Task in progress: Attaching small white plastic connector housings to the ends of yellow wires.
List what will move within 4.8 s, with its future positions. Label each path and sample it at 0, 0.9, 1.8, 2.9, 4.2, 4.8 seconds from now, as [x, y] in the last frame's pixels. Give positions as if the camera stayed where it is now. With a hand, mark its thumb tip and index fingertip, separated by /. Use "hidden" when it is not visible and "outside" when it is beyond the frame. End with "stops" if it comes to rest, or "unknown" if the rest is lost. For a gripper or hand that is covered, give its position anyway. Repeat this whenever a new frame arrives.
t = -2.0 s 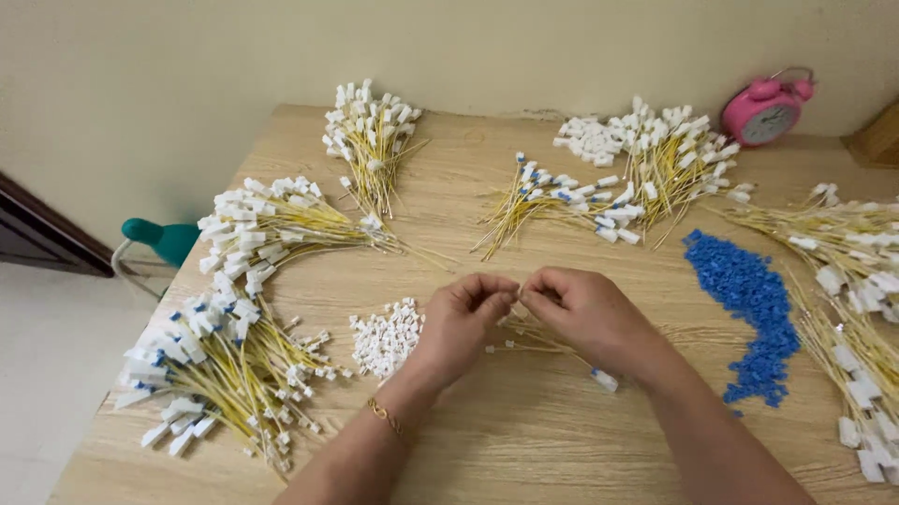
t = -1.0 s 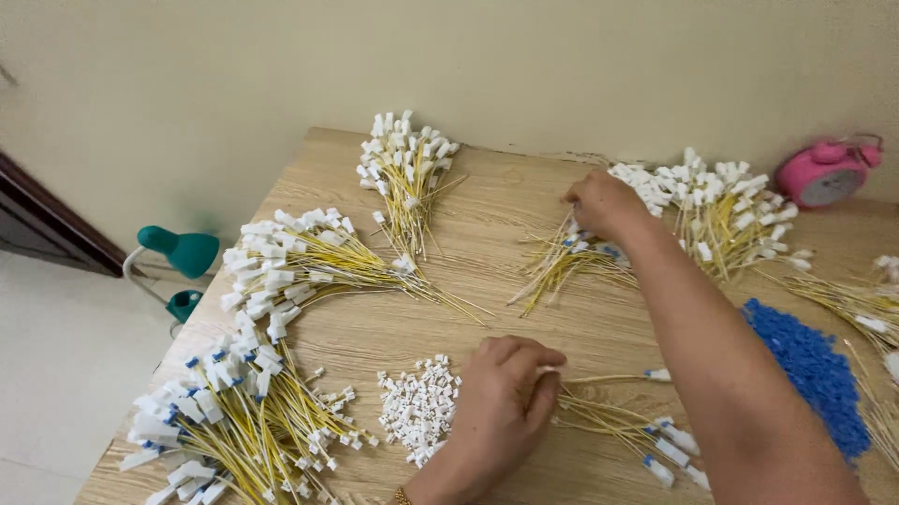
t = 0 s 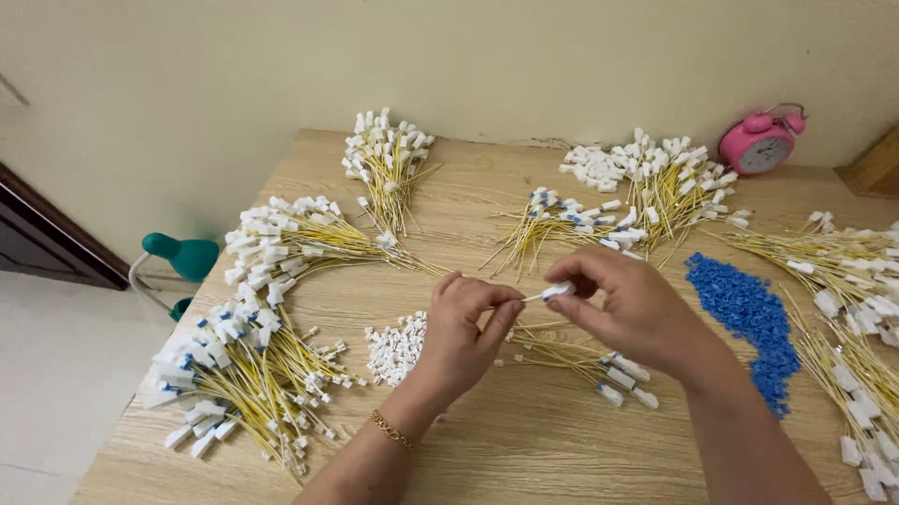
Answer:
left hand: [519, 306]/[517, 304] [504, 299]/[505, 297] [492, 291]/[502, 287] [495, 293]/[501, 291] [405, 302]/[402, 292] [436, 343]/[428, 332]
right hand: [551, 303]/[553, 283] [521, 300]/[521, 296] [530, 292]/[528, 294] [522, 297]/[522, 300] [524, 298]/[529, 301] [523, 302]/[527, 308]

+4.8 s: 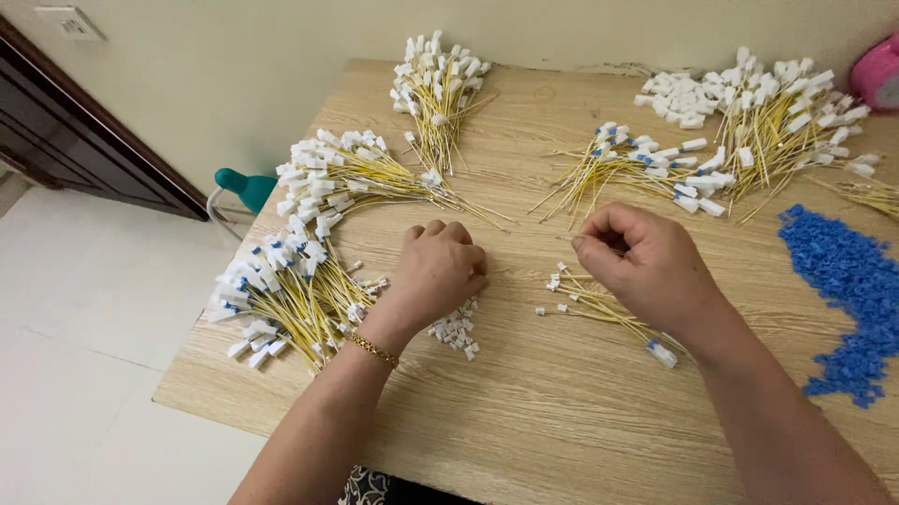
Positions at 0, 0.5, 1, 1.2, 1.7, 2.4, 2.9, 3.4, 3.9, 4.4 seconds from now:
left hand: [484, 285]/[476, 274] [545, 246]/[547, 236] [540, 249]/[550, 240] [540, 249]/[548, 236] [539, 249]/[549, 241] [541, 252]/[549, 242] stops
right hand: [580, 245]/[584, 252] [582, 256]/[584, 262] [580, 254]/[583, 263] [579, 254]/[583, 262] [579, 252]/[581, 260] [577, 255]/[583, 264] stops

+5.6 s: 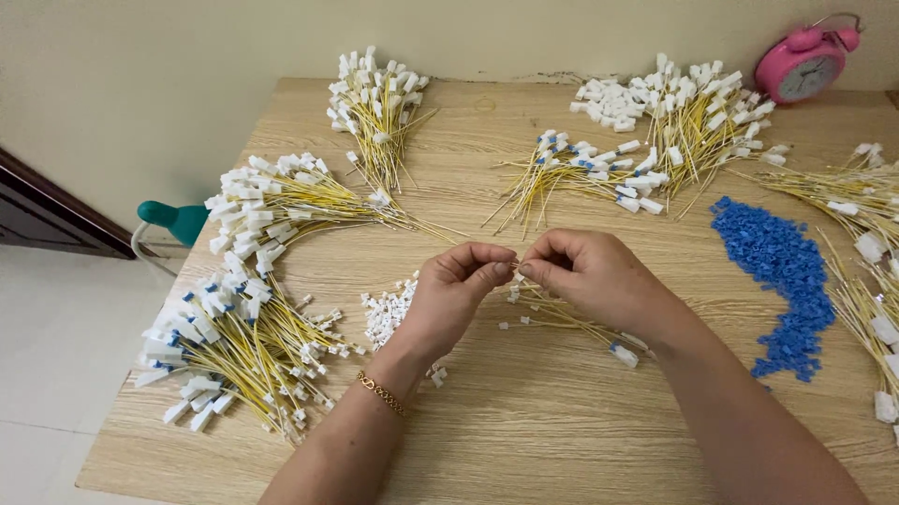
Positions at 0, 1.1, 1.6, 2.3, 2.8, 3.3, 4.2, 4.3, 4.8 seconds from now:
yellow wire with white and blue plug: [556, 274] [555, 287] [558, 289] [563, 296] [563, 296] hidden hidden hidden hidden
yellow wire with white and blue plug: hidden hidden hidden hidden [571, 189] [518, 246] [522, 259] [518, 261] [521, 251]
left hand: [503, 267]/[511, 259] [506, 268]/[512, 260] [504, 263]/[510, 254] [508, 274]/[516, 256] [504, 263]/[507, 236] [521, 257]/[502, 208] [509, 266]/[513, 268] [506, 266]/[511, 266] [493, 256]/[502, 247]
right hand: [527, 268]/[527, 274] [525, 258]/[524, 268] [527, 263]/[525, 262] [596, 209]/[601, 202] [605, 182]/[618, 174] [535, 256]/[538, 233] [524, 262]/[526, 249] [523, 264]/[522, 258] [533, 254]/[534, 256]

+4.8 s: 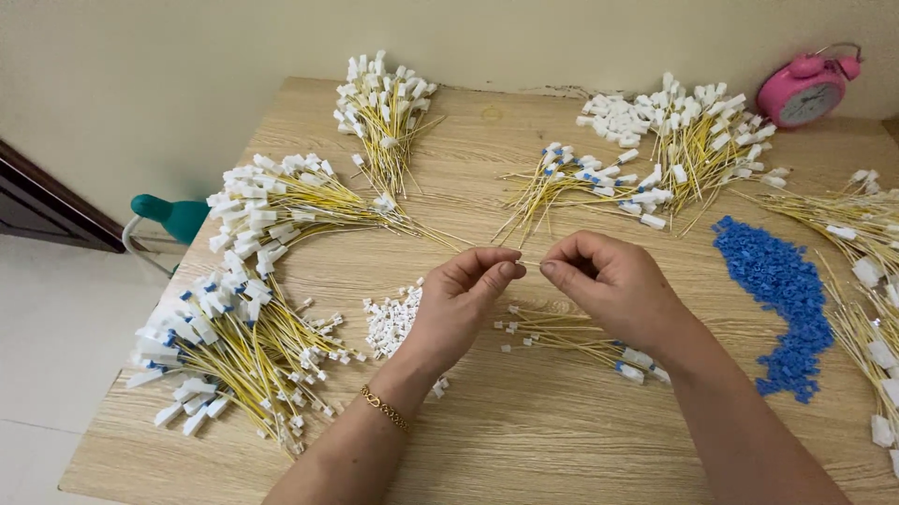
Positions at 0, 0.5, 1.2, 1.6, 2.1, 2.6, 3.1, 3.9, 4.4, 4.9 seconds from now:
yellow wire with white and blue plug: [537, 264] [540, 270] [551, 269] [573, 269] [569, 275] [553, 279] [561, 282] [562, 284] [559, 285] [590, 306]
left hand: [509, 268]/[517, 259] [513, 272]/[520, 266] [512, 265]/[516, 262] [422, 275]/[416, 271] [471, 265]/[464, 260] [511, 282]/[515, 267] [511, 282]/[514, 268] [515, 288]/[519, 275] [516, 285]/[520, 276] [535, 302]/[540, 280]
right hand: [549, 268]/[549, 269] [547, 273]/[548, 277] [552, 274]/[552, 278] [557, 272]/[560, 278] [554, 275]/[556, 282] [546, 279]/[547, 286] [545, 284]/[548, 286] [541, 288]/[550, 283] [532, 280]/[532, 286] [656, 229]/[663, 220]

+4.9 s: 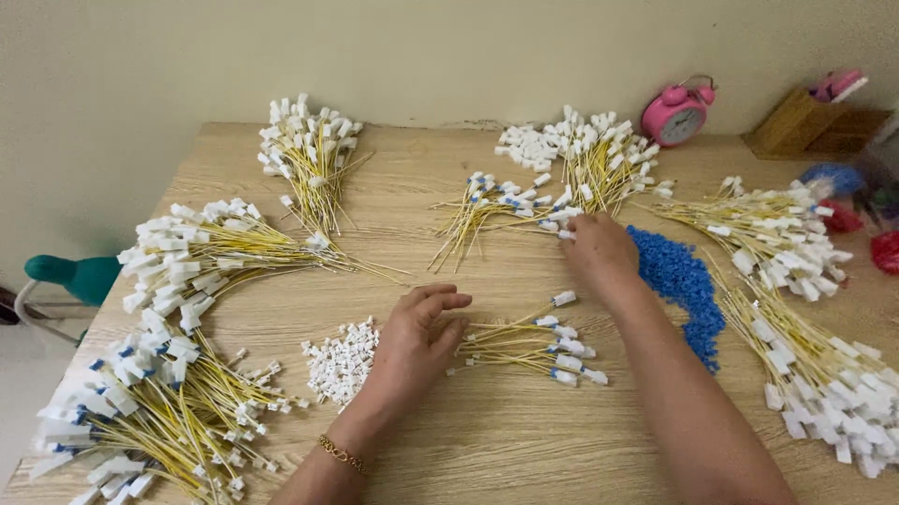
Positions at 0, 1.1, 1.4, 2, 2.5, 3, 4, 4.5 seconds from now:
yellow wire with white and blue plug: [531, 230] [497, 274] [451, 295] [457, 288] [461, 292] [487, 301] [486, 301] [480, 301]
left hand: [462, 324]/[464, 301] [438, 295]/[445, 296] [444, 301]/[453, 299] [430, 294]/[439, 288] [430, 291]/[438, 292] [433, 293]/[441, 297] [323, 304]/[323, 304] [420, 293]/[433, 283]
right hand: [566, 239]/[571, 230] [559, 242]/[560, 248] [456, 302]/[455, 295] [468, 292]/[473, 294] [463, 296]/[465, 299] [455, 303]/[456, 300] [460, 305]/[465, 307] [458, 305]/[462, 309]

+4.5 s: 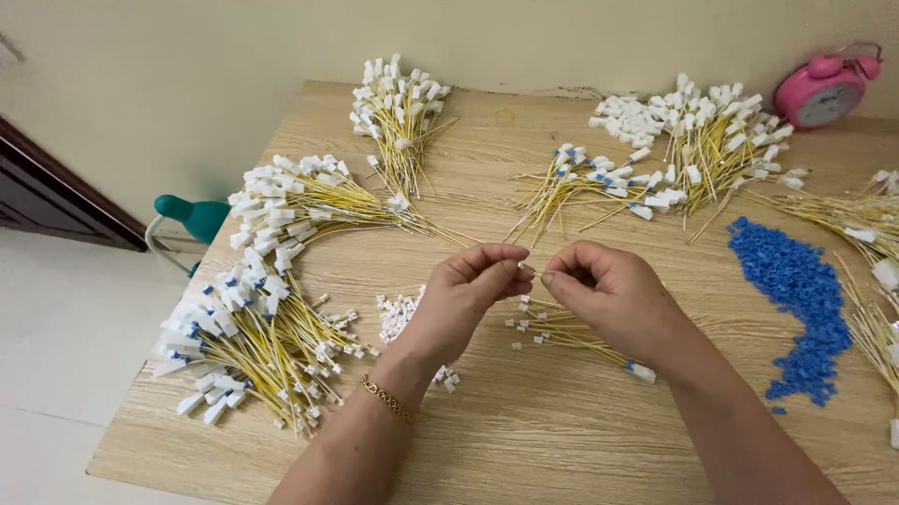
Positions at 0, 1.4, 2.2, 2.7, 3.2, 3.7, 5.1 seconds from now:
yellow wire with white and blue plug: [573, 279] [577, 280] [580, 279] [584, 277] [581, 278] [584, 280] [583, 311]
left hand: [510, 263]/[524, 255] [521, 273]/[533, 275] [518, 264]/[527, 273] [514, 270]/[525, 258] [517, 274]/[526, 262] [521, 276]/[530, 267] [527, 275]/[520, 237]
right hand: [550, 279]/[552, 285] [550, 276]/[548, 282] [546, 274]/[550, 274] [556, 274]/[560, 276] [550, 275]/[556, 278] [549, 276]/[554, 279] [678, 204]/[693, 184]

